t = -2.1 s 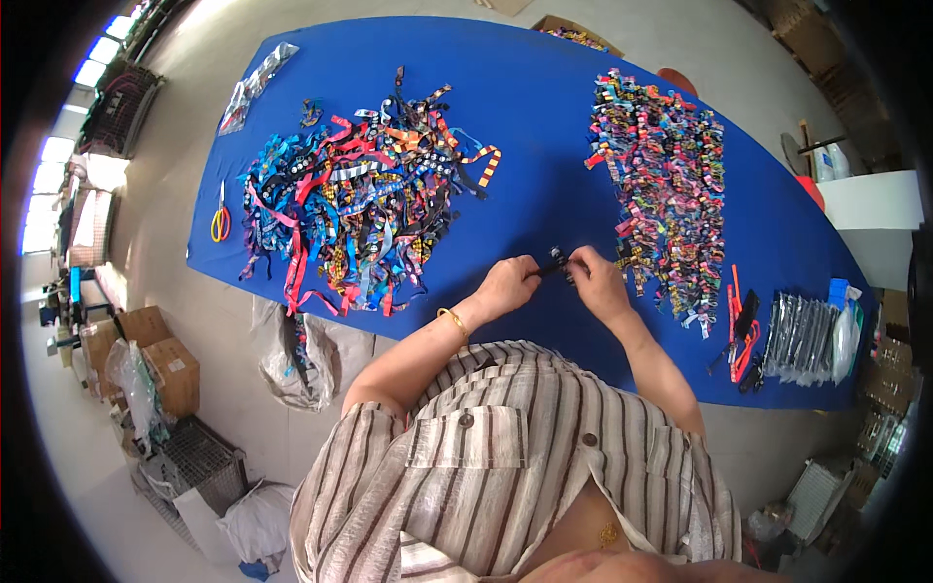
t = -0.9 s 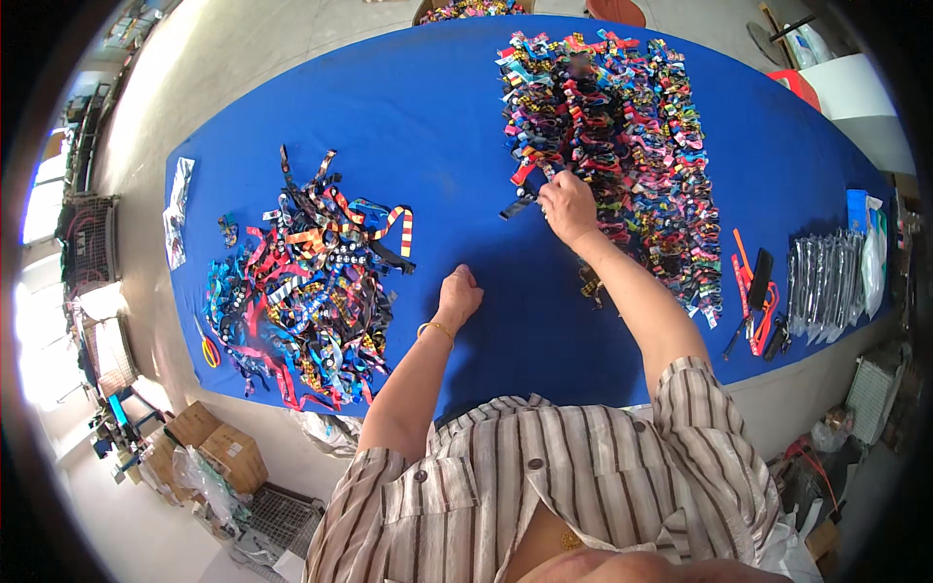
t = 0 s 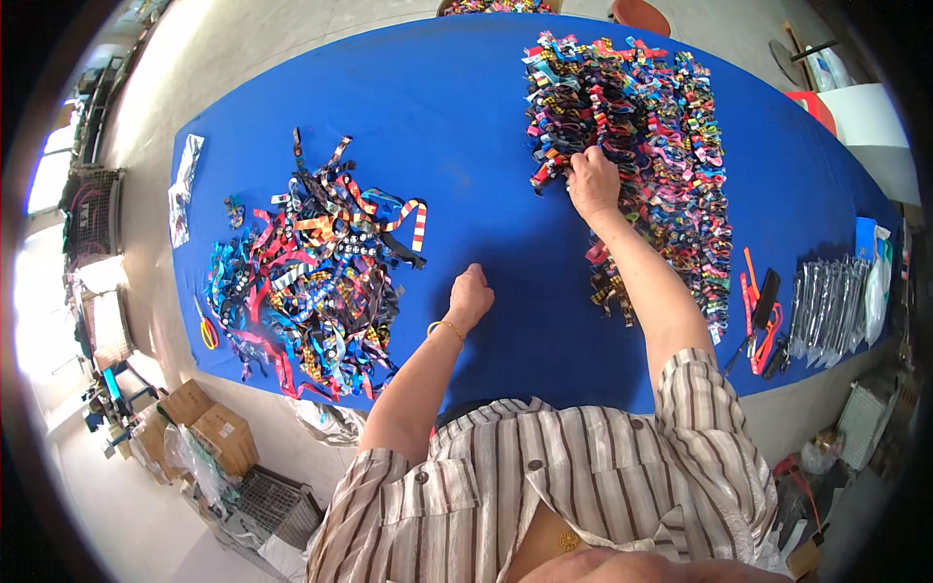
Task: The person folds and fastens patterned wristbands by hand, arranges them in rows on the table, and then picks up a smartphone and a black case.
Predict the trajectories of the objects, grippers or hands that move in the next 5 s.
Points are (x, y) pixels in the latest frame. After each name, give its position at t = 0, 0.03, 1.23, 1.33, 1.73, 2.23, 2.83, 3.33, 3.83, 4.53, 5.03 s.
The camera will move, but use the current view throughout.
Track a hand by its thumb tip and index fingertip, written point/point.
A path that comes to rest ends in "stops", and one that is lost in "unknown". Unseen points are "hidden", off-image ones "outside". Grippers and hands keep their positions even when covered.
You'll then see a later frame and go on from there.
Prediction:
blue patterned wristband: hidden hidden hidden hidden hidden hidden (486, 393) (532, 408) (561, 417) (529, 428) (500, 422)
left hand: (480, 290)/(479, 282) (481, 290)/(479, 282) (344, 284)/(336, 271) (345, 284)/(332, 266) (356, 285)/(351, 278) (469, 372)/(474, 362) (466, 367)/(471, 362) (506, 391)/(507, 384) (531, 421)/(539, 408) (522, 422)/(524, 414) (503, 422)/(506, 422)
right hand: (569, 171)/(575, 165) (571, 170)/(576, 165) (545, 337)/(533, 296) (547, 338)/(538, 300) (539, 346)/(536, 321) (485, 363)/(466, 342) (500, 400)/(493, 383) (539, 424)/(519, 421) (580, 437)/(543, 401) (538, 453)/(507, 406) (513, 438)/(495, 393)

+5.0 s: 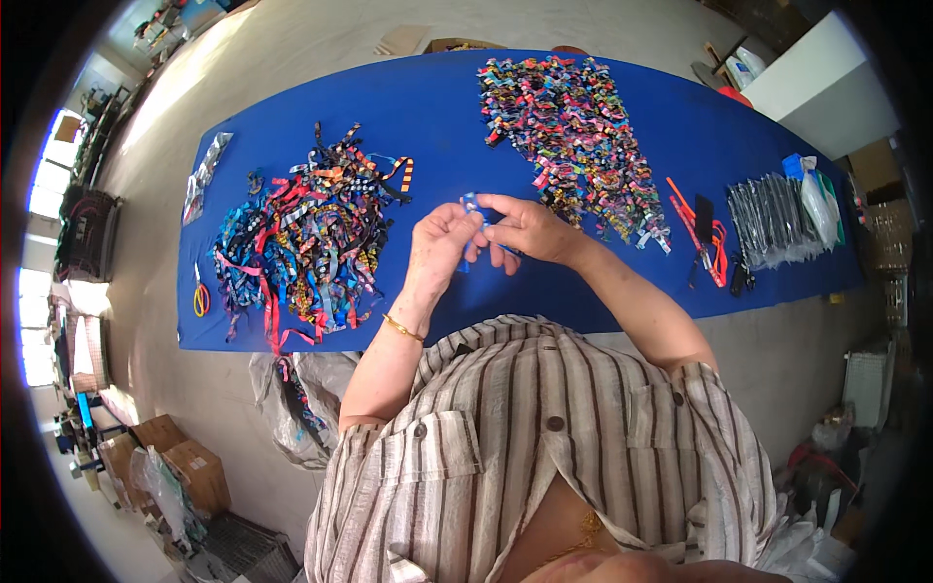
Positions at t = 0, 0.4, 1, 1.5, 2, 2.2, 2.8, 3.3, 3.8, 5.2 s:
blue patterned wristband: (475, 222) (475, 218) (500, 238) (534, 252) (547, 234) (534, 227) (504, 225) (514, 243) (555, 292) hidden
left hand: (477, 215)/(480, 221) (452, 200)/(456, 203) (472, 210)/(475, 219) (517, 226)/(518, 232) (538, 229)/(540, 233) (527, 225)/(527, 229) (508, 223)/(510, 220) (520, 246)/(523, 244) (552, 289)/(559, 282) (475, 277)/(464, 262)
right hand: (487, 231)/(469, 203) (504, 237)/(492, 229) (524, 251)/(521, 237) (561, 244)/(550, 233) (560, 233)/(547, 247) (543, 223)/(528, 243) (514, 206)/(499, 241) (520, 234)/(502, 265) (563, 283)/(551, 308) (698, 310)/(698, 313)

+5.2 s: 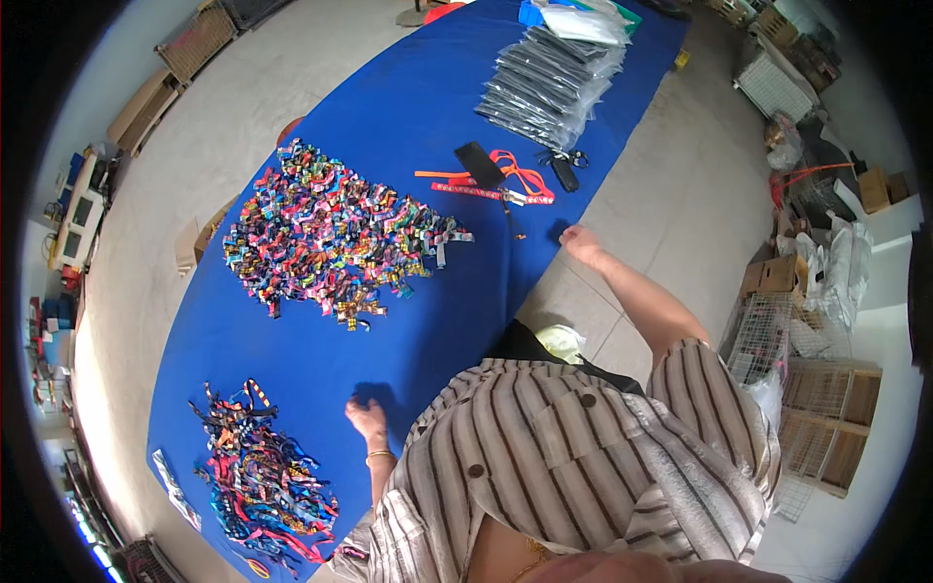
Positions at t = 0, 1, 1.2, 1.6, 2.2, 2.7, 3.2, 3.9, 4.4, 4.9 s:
black case: (564, 173) (564, 173) (564, 173) (564, 173) (562, 176) (544, 194) (480, 261) (474, 289) (467, 258) (521, 190)
left hand: (371, 401)/(354, 398) (478, 387)/(470, 391) (474, 387)/(469, 391) (462, 393)/(458, 397) (462, 388)/(459, 391) (483, 290)/(478, 294) (468, 265)/(465, 269) (469, 291)/(464, 296) (461, 262)/(457, 264) (499, 198)/(489, 197)
right hand: (558, 238)/(563, 237) (470, 191)/(489, 171) (471, 191)/(491, 171) (489, 183)/(502, 165) (556, 190)/(576, 176) (546, 217)/(548, 202) (475, 215)/(486, 210) (473, 187)/(495, 169) (487, 205)/(490, 195) (538, 222)/(514, 182)

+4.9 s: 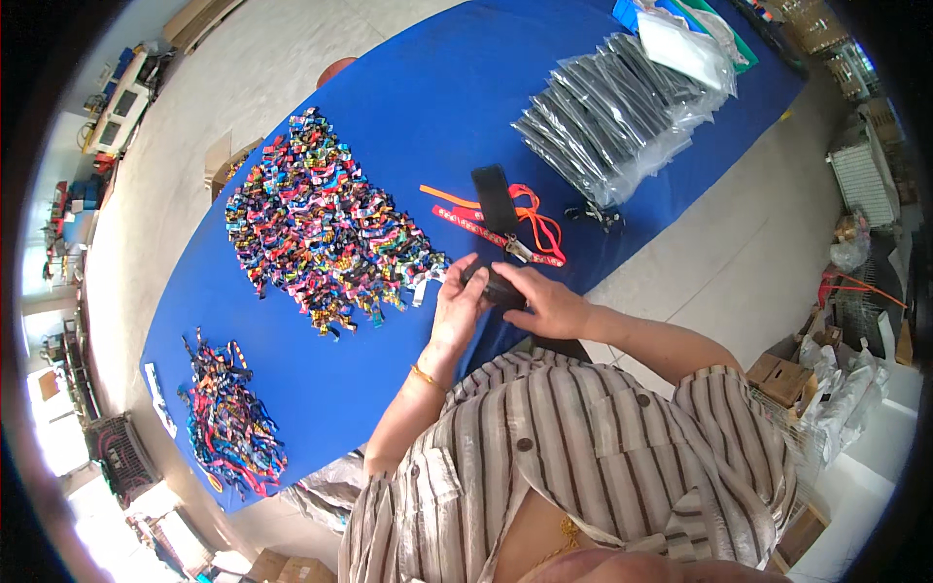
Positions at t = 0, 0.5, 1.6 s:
black case: (496, 287) (721, 295) (851, 233)
left hand: (481, 270)/(477, 257) (684, 297)/(711, 274) (835, 229)/(844, 225)
right hand: (511, 317)/(500, 263) (696, 299)/(687, 281) (847, 260)/(855, 249)

